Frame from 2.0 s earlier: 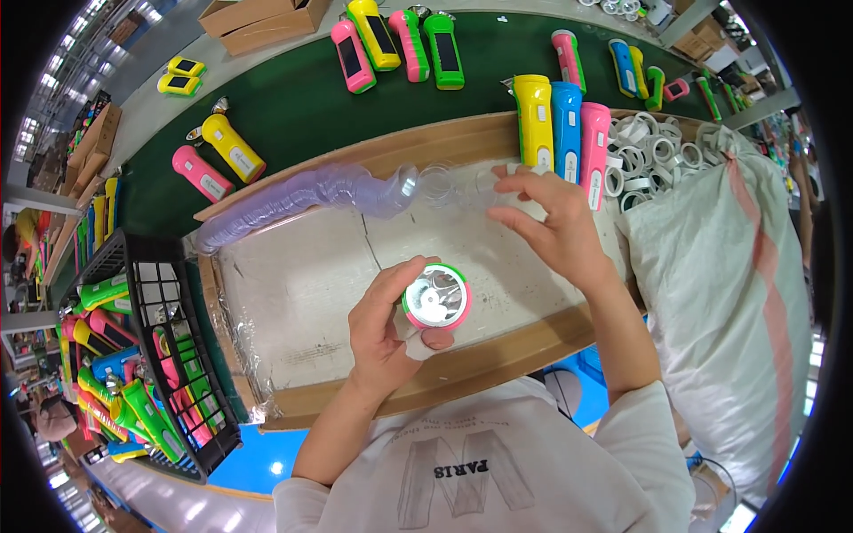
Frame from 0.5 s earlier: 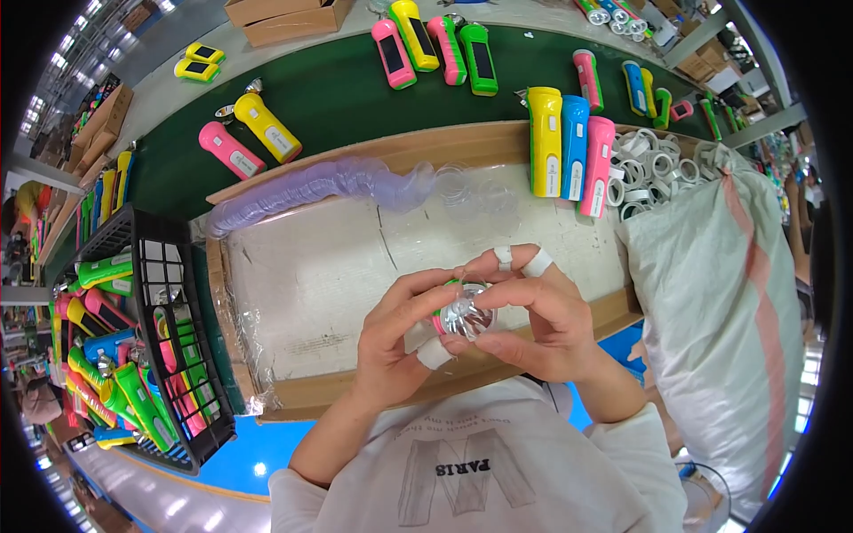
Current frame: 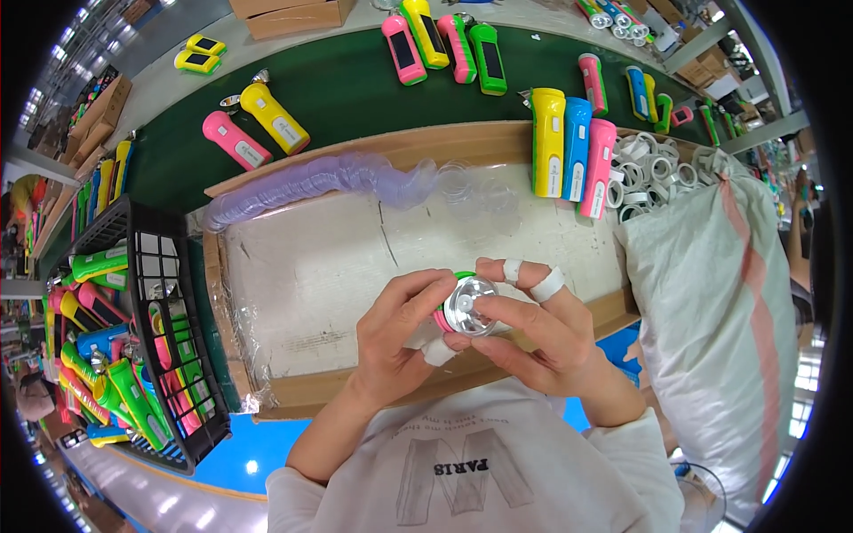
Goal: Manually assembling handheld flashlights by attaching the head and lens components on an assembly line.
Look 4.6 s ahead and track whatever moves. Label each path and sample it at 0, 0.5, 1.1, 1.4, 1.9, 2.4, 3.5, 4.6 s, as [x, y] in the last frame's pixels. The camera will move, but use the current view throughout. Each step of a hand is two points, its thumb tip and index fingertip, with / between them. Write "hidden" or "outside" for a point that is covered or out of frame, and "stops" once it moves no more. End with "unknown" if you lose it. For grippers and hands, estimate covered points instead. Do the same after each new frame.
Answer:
green and pink flashlight: [461, 304] [457, 303] [450, 307] [459, 308] [453, 303] [449, 301] [441, 317] [450, 315]
clear plastic lens: [472, 305] [465, 305] [451, 306] [462, 309] hidden hidden hidden hidden
white plastic ring: hidden hidden [621, 189] [625, 196] [477, 313] [470, 305] [474, 344] [491, 325]
left hand: [469, 334]/[456, 277] [466, 339]/[449, 278] [458, 342]/[432, 284] [470, 337]/[449, 284] [462, 335]/[443, 279] [445, 324]/[439, 270] [473, 352]/[489, 344] [479, 349]/[498, 331]
right hand: [477, 338]/[479, 299] [472, 336]/[467, 301] [608, 195]/[614, 187] [617, 211]/[619, 208] [468, 349]/[481, 306] [463, 352]/[473, 301] [512, 357]/[463, 321] [510, 359]/[490, 300]

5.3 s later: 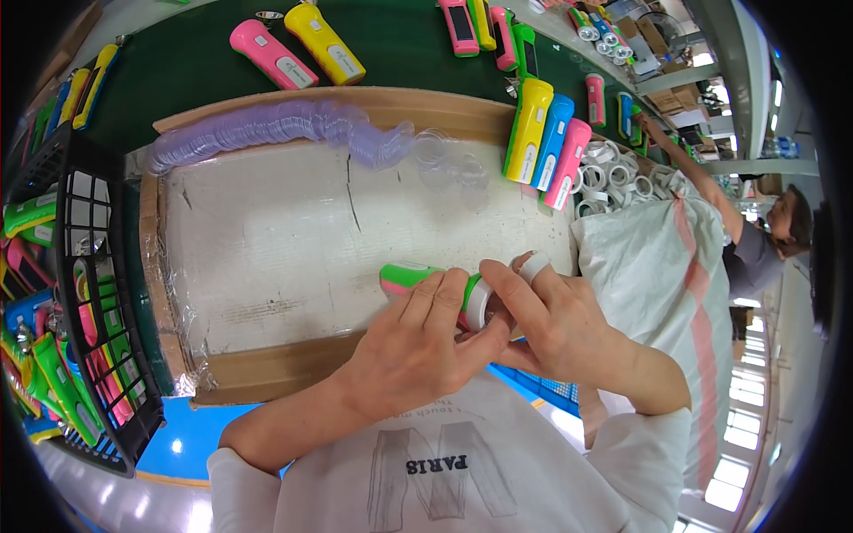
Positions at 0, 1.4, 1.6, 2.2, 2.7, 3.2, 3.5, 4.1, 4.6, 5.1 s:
green and pink flashlight: [435, 290] [444, 262] [433, 210] [430, 270] [417, 267] [401, 283] [392, 278] [385, 272] [397, 270] [397, 293]
white plastic ring: [482, 305] hidden [517, 203] [480, 262] [461, 256] [434, 276] [433, 262] [423, 253] [419, 234] [428, 295]
left hand: [463, 328]/[493, 313] [444, 283]/[445, 249] [432, 211]/[457, 175] [433, 316]/[454, 264] [433, 302]/[428, 223] [428, 318]/[408, 244] [422, 310]/[396, 247] [415, 298]/[383, 236] [424, 300]/[398, 249] [410, 326]/[422, 294]
right hand: [483, 339]/[490, 274] [518, 268]/[491, 217] [515, 204]/[507, 172] [463, 302]/[484, 247] [452, 305]/[457, 267] [452, 319]/[433, 280] [434, 302]/[426, 255] [414, 297]/[414, 244] [434, 260]/[413, 232] [413, 350]/[430, 280]

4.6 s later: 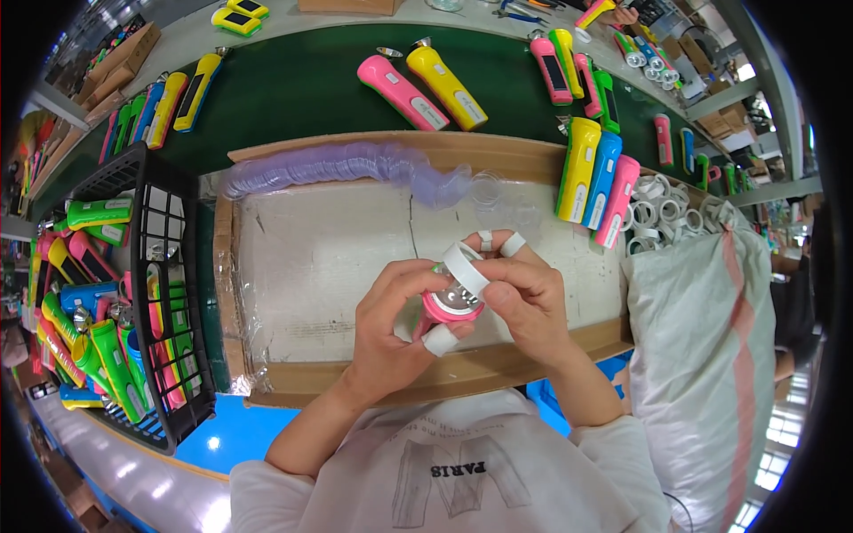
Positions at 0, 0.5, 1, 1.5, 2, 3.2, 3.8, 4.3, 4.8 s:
green and pink flashlight: [446, 301] [446, 321] [453, 358] [442, 365] [438, 362] [426, 356] [439, 354] [475, 331] [463, 241]
white plastic ring: [467, 270] [472, 325] [490, 371] [490, 385] [485, 383] [475, 373] [483, 369] [511, 284] [509, 203]
left hand: [469, 329]/[448, 283] [455, 351]/[466, 323] [472, 373]/[496, 369] [494, 386]/[492, 388] [493, 388]/[494, 388] [491, 385]/[484, 385] [483, 382]/[497, 380] [503, 343]/[498, 299] [497, 260]/[477, 222]
right hand: [478, 294]/[462, 267] [454, 373]/[474, 312] [489, 406]/[502, 341] [514, 406]/[514, 353] [517, 402]/[513, 354] [511, 396]/[500, 342] [509, 393]/[491, 346] [494, 289]/[502, 264] [549, 165]/[540, 181]

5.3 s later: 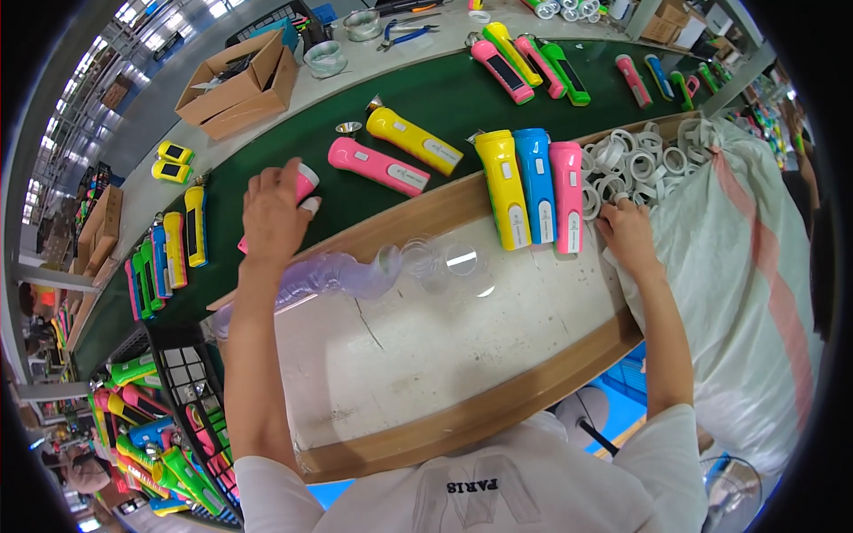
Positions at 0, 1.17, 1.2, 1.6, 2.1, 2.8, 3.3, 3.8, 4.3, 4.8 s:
green and pink flashlight: [280, 208] [257, 165] stops
white plastic ring: [305, 175] [273, 130] stops
yellow and pink flashlight: [414, 140] [414, 140] [414, 140] [414, 140] [414, 140] [462, 295] [444, 375] [465, 398] [467, 396] [471, 381]
clear plastic lens: hidden hidden hidden hidden [424, 266] [370, 308] [380, 319] [394, 334] [413, 354] [413, 336]
left hand: [324, 205]/[311, 178] [471, 280]/[451, 235] [475, 284]/[462, 242] [440, 312]/[448, 294] [440, 316]/[453, 296] [388, 313]/[374, 284] [461, 375]/[429, 332] [496, 430]/[462, 410] [457, 368]/[396, 353] [455, 343]/[390, 326]
right hand: [601, 224]/[605, 214] [541, 248]/[543, 228] [538, 230]/[542, 211] [537, 98]/[549, 74] [483, 105]/[485, 82] [482, 349]/[471, 259] [452, 406]/[475, 286] [475, 362]/[440, 368] [457, 395]/[434, 373] [476, 352]/[447, 330]

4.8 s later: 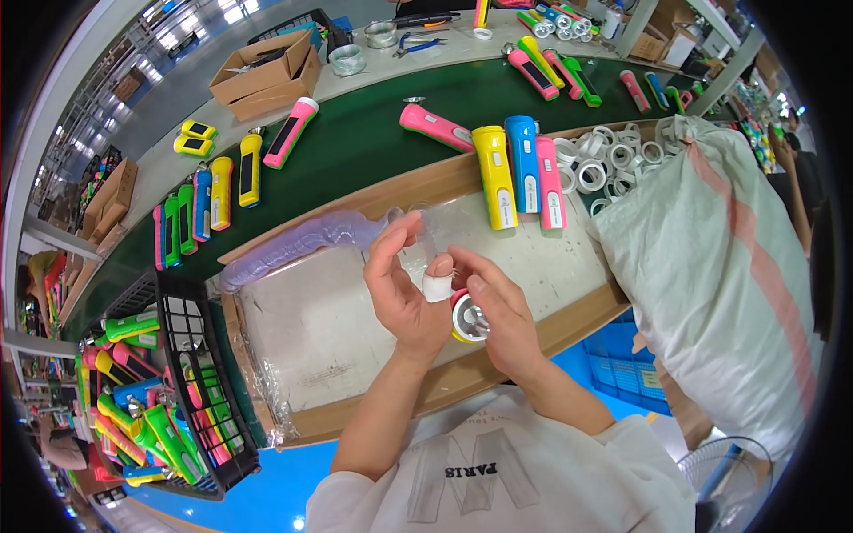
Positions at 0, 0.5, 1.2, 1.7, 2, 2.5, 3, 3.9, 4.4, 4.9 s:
yellow and pink flashlight: [469, 317] [443, 333] [437, 309] [436, 303] [437, 303] [432, 310] [425, 317] [423, 327] [413, 330] [411, 319]
clear plastic lens: [420, 245] [444, 329] [436, 309] [434, 304] [435, 302] [433, 311] hidden hidden hidden hidden
white plastic ring: hidden hidden hidden hidden [601, 210] [509, 256] [429, 299] [422, 322] [434, 325] [435, 308]
left hand: [455, 258]/[402, 231] [478, 338]/[451, 298] [463, 339]/[421, 288] [455, 326]/[422, 283] [442, 325]/[415, 282] [444, 333]/[420, 289] [451, 333]/[427, 287] [481, 346]/[483, 326] [482, 344]/[488, 325] [480, 336]/[483, 317]
right hand: [473, 274]/[448, 262] [473, 267]/[428, 258] [444, 292]/[425, 271] [457, 287]/[432, 263] [593, 214]/[602, 209] [532, 283]/[528, 264] [452, 347]/[451, 297] [489, 356]/[460, 300] [502, 359]/[478, 294] [491, 337]/[470, 290]

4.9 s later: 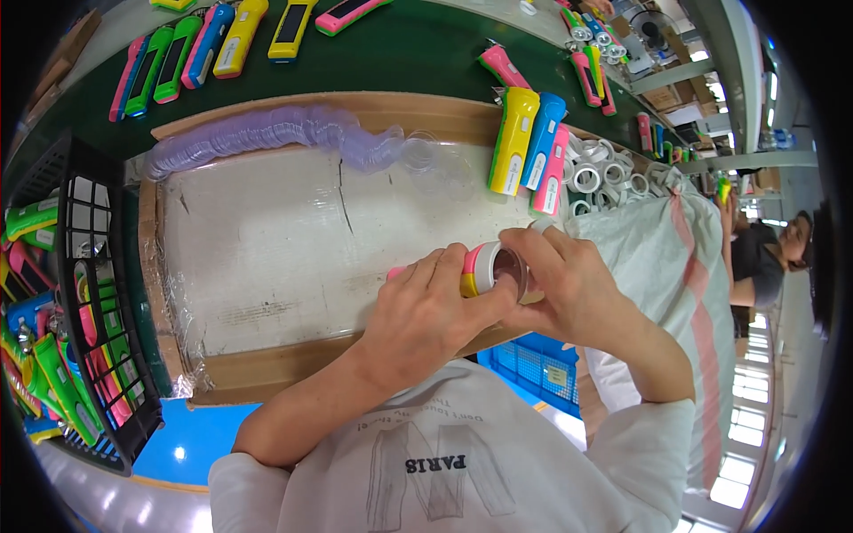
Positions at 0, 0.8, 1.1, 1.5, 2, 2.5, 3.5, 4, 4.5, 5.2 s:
yellow and pink flashlight: [446, 273] [448, 282] [447, 285] [446, 276] [478, 269] [469, 235] [461, 58] stops
white plastic ring: [500, 269] [506, 285] [506, 287] [494, 276] [504, 267] [499, 203] [506, 65] stops
yellow and green flashlight: [513, 141] [513, 141] [513, 141] [513, 141] [513, 141] [513, 141] [481, 151] [416, 216] [410, 244] [426, 254]
left hand: [483, 306]/[500, 286] [489, 315]/[507, 300] [489, 313]/[504, 298] [489, 313]/[498, 298] [488, 294]/[503, 276] [480, 254]/[464, 218] [515, 131]/[491, 88] [444, 248]/[416, 172] [434, 267]/[418, 207] [437, 266]/[423, 215]
right hand: [502, 311]/[503, 253] [518, 323]/[506, 266] [511, 320]/[515, 261] [512, 322]/[512, 254] [504, 302]/[504, 241] [486, 202]/[486, 192] [500, 173]/[528, 123] [442, 208]/[442, 190] [412, 308]/[446, 233] [459, 192]/[475, 171]

